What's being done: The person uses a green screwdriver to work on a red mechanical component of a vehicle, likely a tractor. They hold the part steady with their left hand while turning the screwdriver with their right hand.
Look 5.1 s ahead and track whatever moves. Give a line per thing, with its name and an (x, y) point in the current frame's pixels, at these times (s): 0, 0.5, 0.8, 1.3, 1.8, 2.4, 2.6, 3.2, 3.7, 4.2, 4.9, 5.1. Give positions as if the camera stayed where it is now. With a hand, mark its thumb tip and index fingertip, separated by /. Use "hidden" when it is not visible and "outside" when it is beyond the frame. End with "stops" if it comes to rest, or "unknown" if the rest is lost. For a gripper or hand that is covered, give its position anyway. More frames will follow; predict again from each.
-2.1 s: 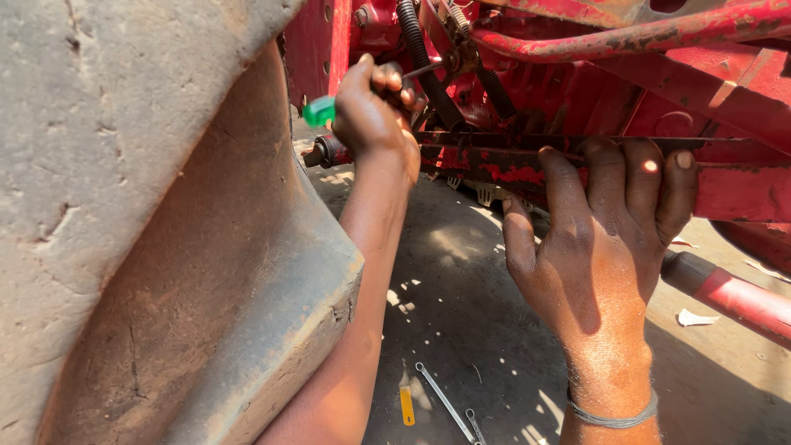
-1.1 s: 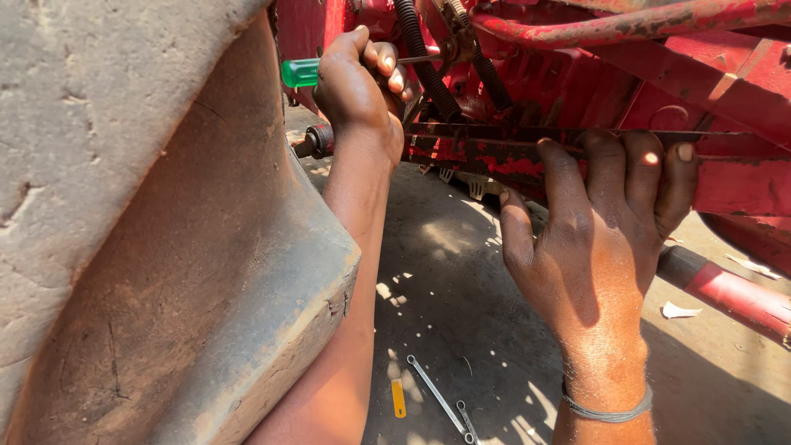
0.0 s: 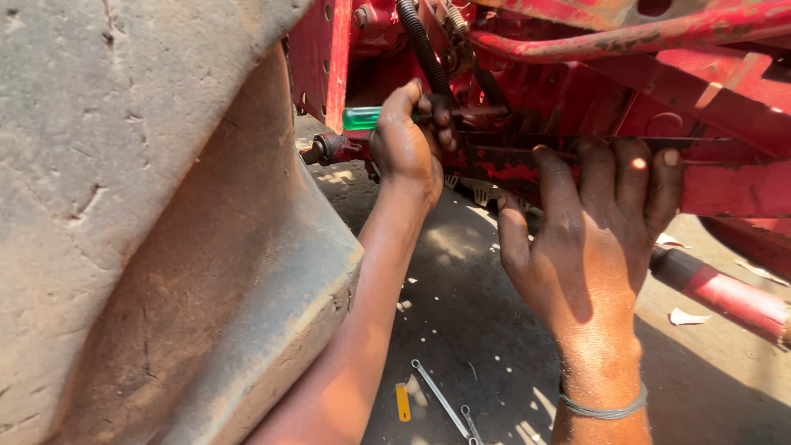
green-handled screwdriver: (418, 115) (406, 51) (375, 47) (396, 78) (387, 74) (359, 89) (409, 64) (377, 91) (404, 106) (361, 97) (387, 103) (378, 103)
left hand: (406, 84)/(415, 108) (419, 28)/(432, 48) (393, 4)/(399, 36) (410, 39)/(428, 54) (403, 37)/(412, 67) (356, 60)/(366, 79) (384, 27)/(399, 56) (397, 50)/(402, 80) (421, 60)/(430, 102) (352, 58)/(368, 83) (386, 59)/(402, 94) (373, 61)/(393, 94)

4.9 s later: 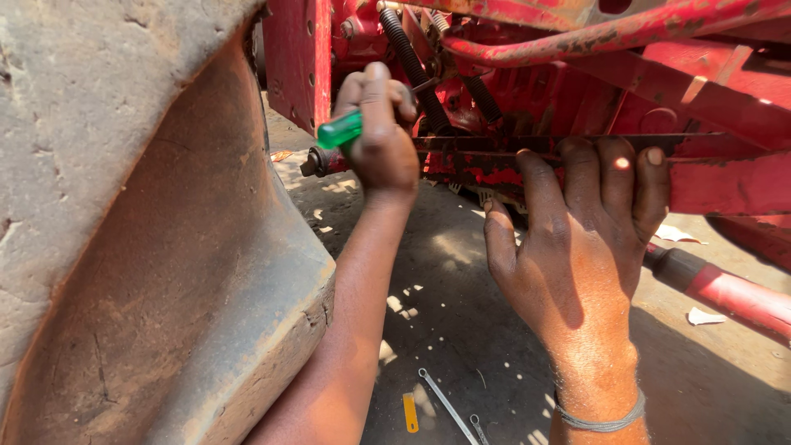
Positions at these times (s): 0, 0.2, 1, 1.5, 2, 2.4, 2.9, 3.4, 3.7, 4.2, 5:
green-handled screwdriver: (374, 112) (365, 113) (360, 102) (358, 105) (377, 120) (398, 115) (402, 120) (394, 122) (423, 124) (482, 147) (494, 204)
left hand: (370, 70)/(389, 103) (358, 72)/(380, 104) (354, 61)/(369, 92) (348, 64)/(366, 96) (382, 74)/(397, 110) (410, 76)/(418, 116) (419, 78)/(421, 113) (416, 77)/(424, 110) (452, 107)/(471, 122) (465, 106)/(486, 109) (451, 81)/(462, 110)
right hand: (497, 212)/(529, 159) (498, 214)/(531, 158) (496, 212)/(529, 157) (500, 218)/(529, 159) (499, 214)/(530, 156) (495, 214)/(529, 156) (495, 211)/(529, 153) (496, 214)/(530, 157) (498, 217)/(531, 161) (456, 214)/(479, 152) (492, 222)/(509, 224)

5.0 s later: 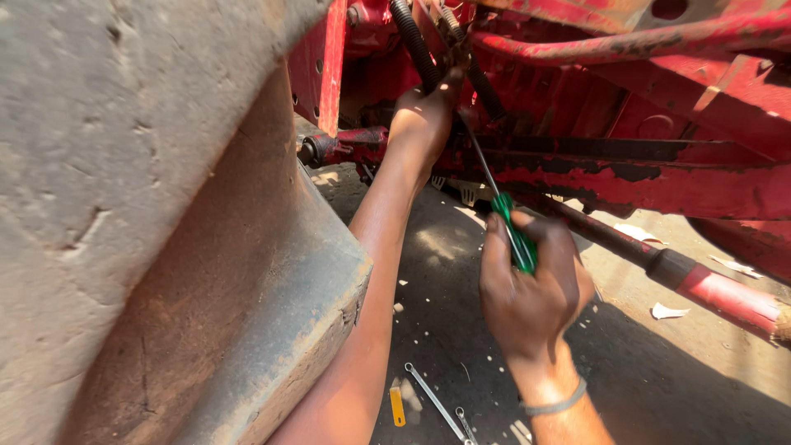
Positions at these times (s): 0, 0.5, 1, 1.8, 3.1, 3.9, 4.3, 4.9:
green-handled screwdriver: (501, 201) (474, 194) (467, 173) stops
left hand: (453, 76)/(462, 106) (446, 63)/(463, 92) (452, 78)/(457, 98) (434, 60)/(456, 69) (434, 64)/(455, 74) (434, 67)/(454, 82) (434, 57)/(456, 81) (418, 49)/(452, 87)
right hand: (498, 219)/(515, 222) (467, 219)/(488, 217) (484, 177)/(459, 193) (482, 189)/(451, 216) (456, 191)/(469, 216) (452, 200)/(476, 214) (483, 191)/(453, 210) (451, 197)/(478, 208)

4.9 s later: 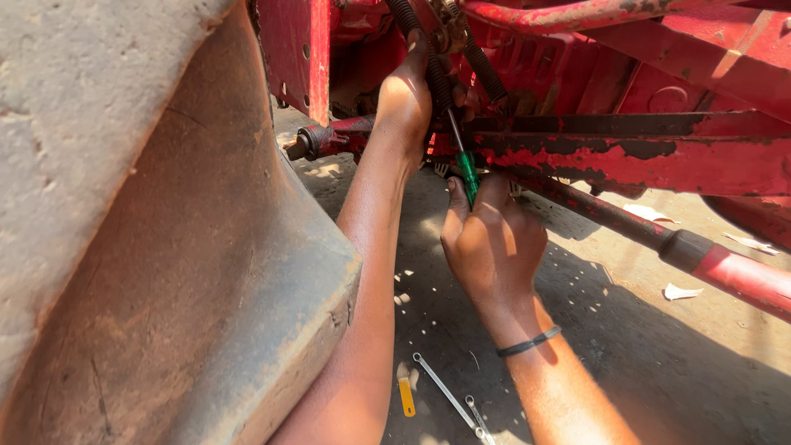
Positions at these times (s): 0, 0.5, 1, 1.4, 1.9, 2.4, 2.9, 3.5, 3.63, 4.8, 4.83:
left hand: (411, 30)/(450, 69) (418, 31)/(452, 72) (421, 31)/(453, 74) (421, 33)/(455, 66) (423, 29)/(454, 69) (439, 41)/(456, 71) (446, 44)/(464, 72) (452, 44)/(463, 75) (454, 45)/(466, 79) (450, 47)/(462, 82) (443, 43)/(462, 79)
right hand: (452, 185)/(480, 194) (478, 172)/(453, 207) (458, 176)/(478, 192) (492, 169)/(456, 189) (449, 179)/(464, 206) (466, 178)/(486, 223) (498, 167)/(467, 208) (455, 179)/(482, 195) (460, 172)/(471, 196) (488, 169)/(463, 205) (486, 169)/(468, 206)

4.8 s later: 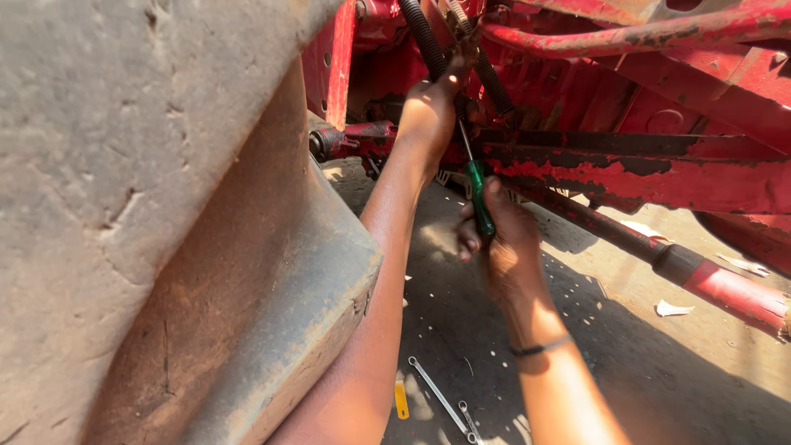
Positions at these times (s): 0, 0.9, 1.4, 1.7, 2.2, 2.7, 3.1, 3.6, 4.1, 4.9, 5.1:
left hand: (454, 56)/(471, 92) (473, 69)/(475, 96) (477, 81)/(475, 98) (471, 88)/(474, 103) (472, 93)/(472, 106) (471, 89)/(474, 102) (473, 89)/(476, 109) (469, 82)/(471, 94) (432, 57)/(457, 74) stops
right hand: (491, 179)/(471, 213) (465, 193)/(497, 214) (501, 182)/(468, 212) (461, 197)/(491, 221) (496, 174)/(475, 224) (463, 186)/(491, 208) (496, 179)/(461, 207) (464, 188)/(489, 210) (489, 178)/(487, 221) (510, 180)/(475, 217) (461, 195)/(485, 215)

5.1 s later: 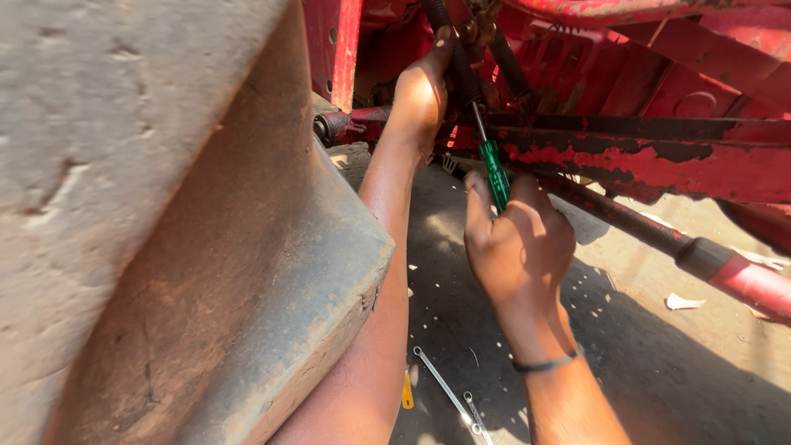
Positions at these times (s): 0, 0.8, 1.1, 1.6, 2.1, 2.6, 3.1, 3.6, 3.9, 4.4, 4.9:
left hand: (446, 30)/(472, 61) (458, 36)/(479, 57) (460, 35)/(480, 62) (459, 35)/(480, 59) (456, 36)/(473, 68) (457, 36)/(477, 64) (457, 36)/(478, 60) (458, 38)/(473, 68) (456, 37)/(480, 50) (454, 37)/(475, 66) (471, 50)/(485, 67)
right hand: (473, 183)/(497, 204) (479, 190)/(505, 208) (500, 166)/(475, 192) (492, 180)/(500, 204) (486, 195)/(516, 194) (523, 190)/(487, 200) (494, 195)/(505, 219) (522, 181)/(512, 196) (498, 187)/(485, 208) (486, 196)/(518, 209) (508, 176)/(478, 204)

